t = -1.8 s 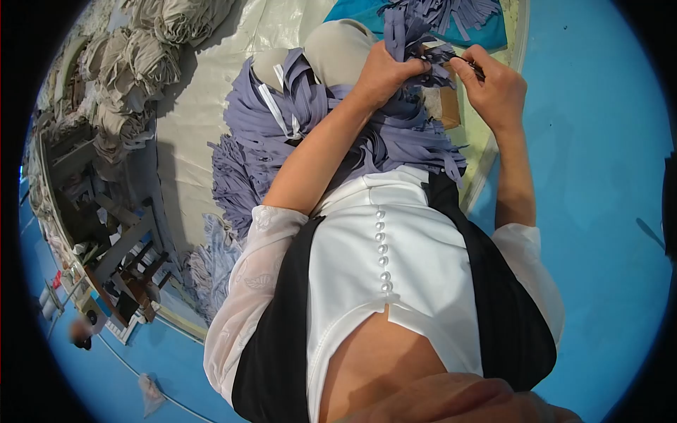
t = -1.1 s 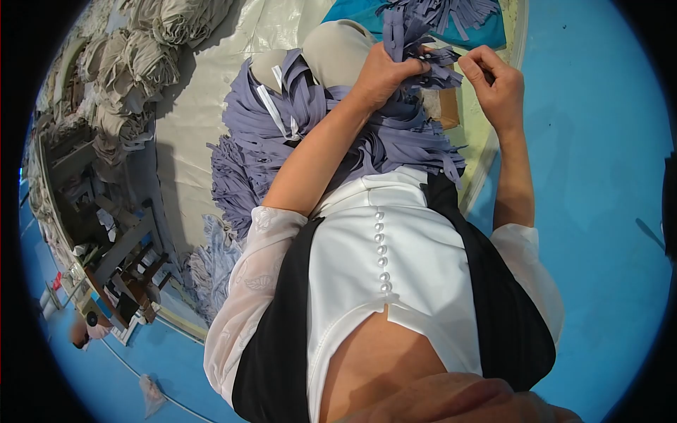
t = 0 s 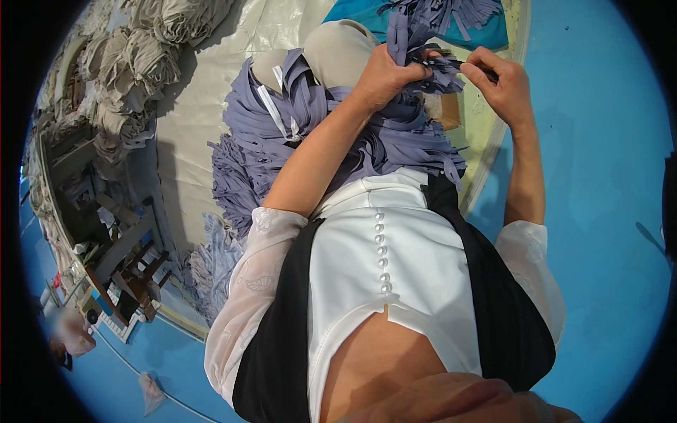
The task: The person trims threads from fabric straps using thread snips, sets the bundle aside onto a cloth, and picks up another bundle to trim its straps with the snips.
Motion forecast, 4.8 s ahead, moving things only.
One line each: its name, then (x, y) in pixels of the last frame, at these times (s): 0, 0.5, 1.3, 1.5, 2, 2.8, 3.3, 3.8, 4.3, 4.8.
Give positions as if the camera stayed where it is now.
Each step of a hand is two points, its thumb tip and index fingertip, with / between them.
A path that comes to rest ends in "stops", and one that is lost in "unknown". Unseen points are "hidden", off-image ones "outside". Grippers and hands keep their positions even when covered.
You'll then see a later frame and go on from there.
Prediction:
black thread snips: (486, 72) (483, 70) (464, 60) (459, 59) (475, 54) (469, 63) (469, 52) (485, 73) (487, 95) (482, 64)
left hand: (429, 73)/(436, 58) (430, 73)/(437, 59) (427, 63)/(435, 58) (420, 59)/(431, 58) (422, 62)/(428, 63) (418, 54)/(433, 60) (424, 49)/(440, 58) (438, 74)/(435, 64) (436, 73)/(431, 60) (440, 78)/(436, 64)
right hand: (461, 67)/(472, 69) (461, 68)/(473, 69) (444, 57)/(458, 52) (439, 55)/(454, 49) (449, 47)/(454, 45) (455, 57)/(457, 48) (447, 52)/(451, 48) (480, 79)/(485, 80) (465, 84)/(471, 90) (480, 63)/(477, 61)

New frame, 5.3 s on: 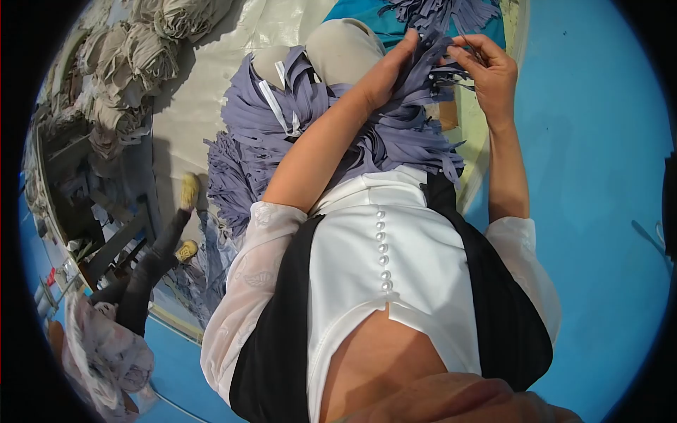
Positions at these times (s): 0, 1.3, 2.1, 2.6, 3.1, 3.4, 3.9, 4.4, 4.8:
black thread snips: (473, 50) (476, 73) (487, 79) (463, 55) (467, 49) (461, 61) (457, 68) (448, 56) (469, 49)
left hand: (420, 34)/(443, 54) (438, 69)/(433, 66) (438, 69)/(435, 66) (443, 76)/(440, 74) (428, 55)/(436, 52) stops
right hand: (454, 49)/(454, 42) (469, 77)/(471, 72) (469, 71)/(474, 76) (447, 56)/(451, 49) (454, 45)/(455, 48) (446, 58)/(461, 57) (436, 67)/(448, 63) (442, 59)/(455, 58) (456, 50)/(462, 49)

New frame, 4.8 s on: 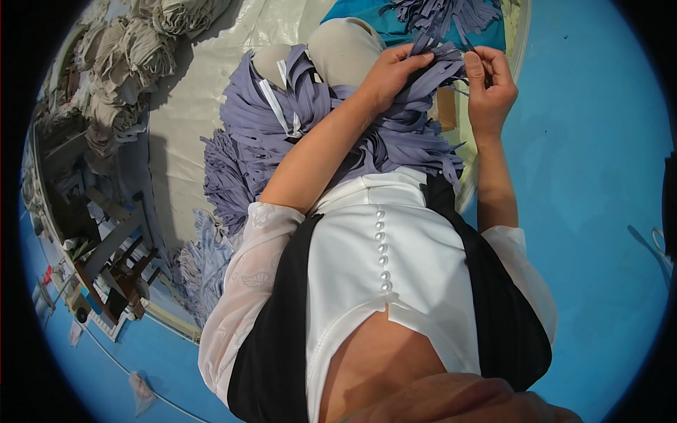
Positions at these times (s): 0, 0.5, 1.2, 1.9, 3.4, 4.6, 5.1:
black thread snips: (474, 54) (449, 63) (449, 58) (491, 67) (464, 107) (486, 68) (493, 83)
left hand: (430, 57)/(438, 57) (429, 62)/(437, 62) (430, 66)/(431, 64) (429, 68)/(437, 53) (425, 75)/(430, 65) (427, 67)/(431, 61) (420, 59)/(427, 57)
right hand: (461, 54)/(467, 53) (441, 64)/(453, 57) (452, 57)/(462, 57) (476, 61)/(486, 69) (456, 110)/(456, 102) (467, 61)/(468, 52) (472, 76)/(474, 71)

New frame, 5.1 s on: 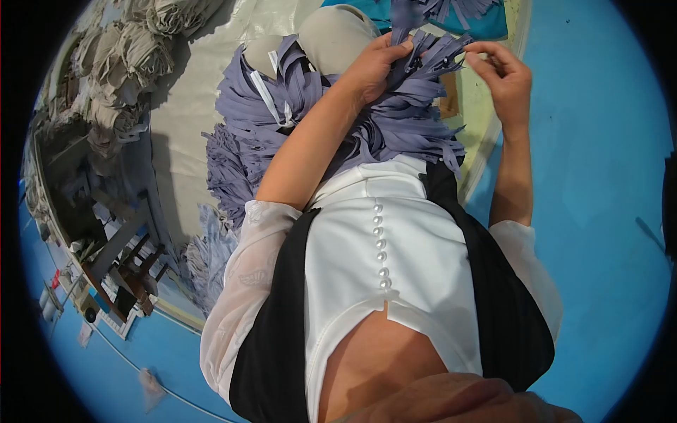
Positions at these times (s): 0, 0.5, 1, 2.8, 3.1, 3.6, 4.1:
black thread snips: (491, 63) (505, 54) (451, 55) hidden (488, 27) hidden hidden
bundle of purple straps with white tie: (338, 107) (338, 107) (337, 105) hidden (226, 186) (240, 175) (233, 167)
bundle of purple straps with cream tie: (455, 8) (455, 8) (455, 8) (455, 8) (455, 8) outside outside
left hand: (413, 42)/(421, 40) (410, 42)/(419, 39) (397, 47)/(422, 42) unknown
right hand: (469, 57)/(470, 52) (483, 48)/(483, 47) (438, 54)/(437, 43) unknown

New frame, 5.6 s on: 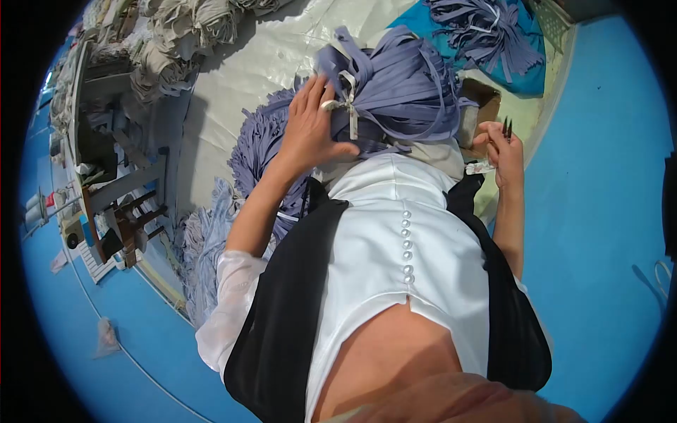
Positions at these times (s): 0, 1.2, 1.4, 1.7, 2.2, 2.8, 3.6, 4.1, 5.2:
black thread snips: (507, 130) (519, 131) (508, 128) (468, 98) (502, 127) (519, 120) (463, 115) (376, 123) (491, 124)
bundle of purple straps with cream tie: (391, 90) (381, 82) (385, 81) (384, 81) (383, 86) (396, 92) (381, 99) (390, 90) (379, 83)
left hand: (349, 136)/(341, 79) (415, 107)/(430, 80) (427, 122)/(434, 86) (424, 114)/(428, 85) (410, 121)/(421, 106) (429, 89)/(444, 63) (405, 84)/(422, 48) (324, 115)/(340, 52) (415, 111)/(417, 97)
right hand: (490, 126)/(482, 127) (507, 121)/(499, 121) (494, 114)/(488, 115) (458, 96)/(455, 101) (492, 120)/(486, 127) (508, 112)/(500, 119) (445, 114)/(442, 108) (366, 126)/(377, 115) (478, 121)/(480, 121)

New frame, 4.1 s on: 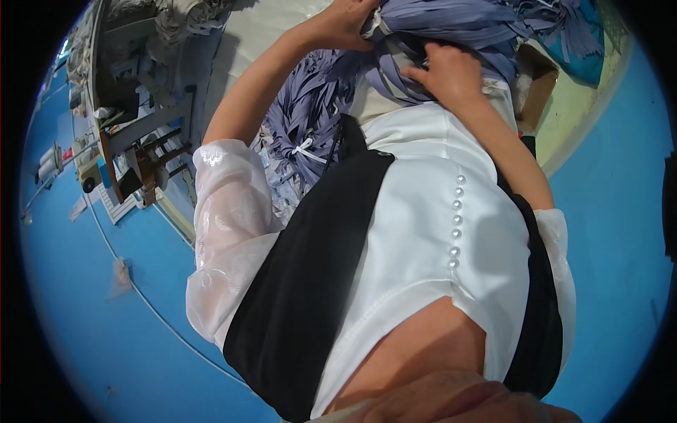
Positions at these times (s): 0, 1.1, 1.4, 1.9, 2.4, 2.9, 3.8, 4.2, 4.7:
black thread snips: (427, 63) (552, 94) (553, 96) (580, 103) (584, 91) (590, 86) (571, 76) (564, 72) (577, 93)
bundle of purple straps with cream tie: (444, 34) (438, 22) (445, 26) (464, 34) (467, 21) (460, 21) stops
left hand: (367, 46)/outside (474, 57)/(478, 42) (483, 72)/(490, 66) (510, 86)/(513, 79) (547, 49)/(549, 58) (547, 66)/(544, 62) (542, 49)/(543, 57) (544, 50)/(543, 59) (545, 53)/(547, 63)
right hand: (415, 64)/(429, 55) (539, 88)/(540, 88) (541, 90)/(539, 93) (568, 95)/(562, 94) (575, 84)/(571, 75) (579, 82)/(579, 76) (560, 69)/(567, 75) (557, 66)/(567, 70) (565, 82)/(560, 79)

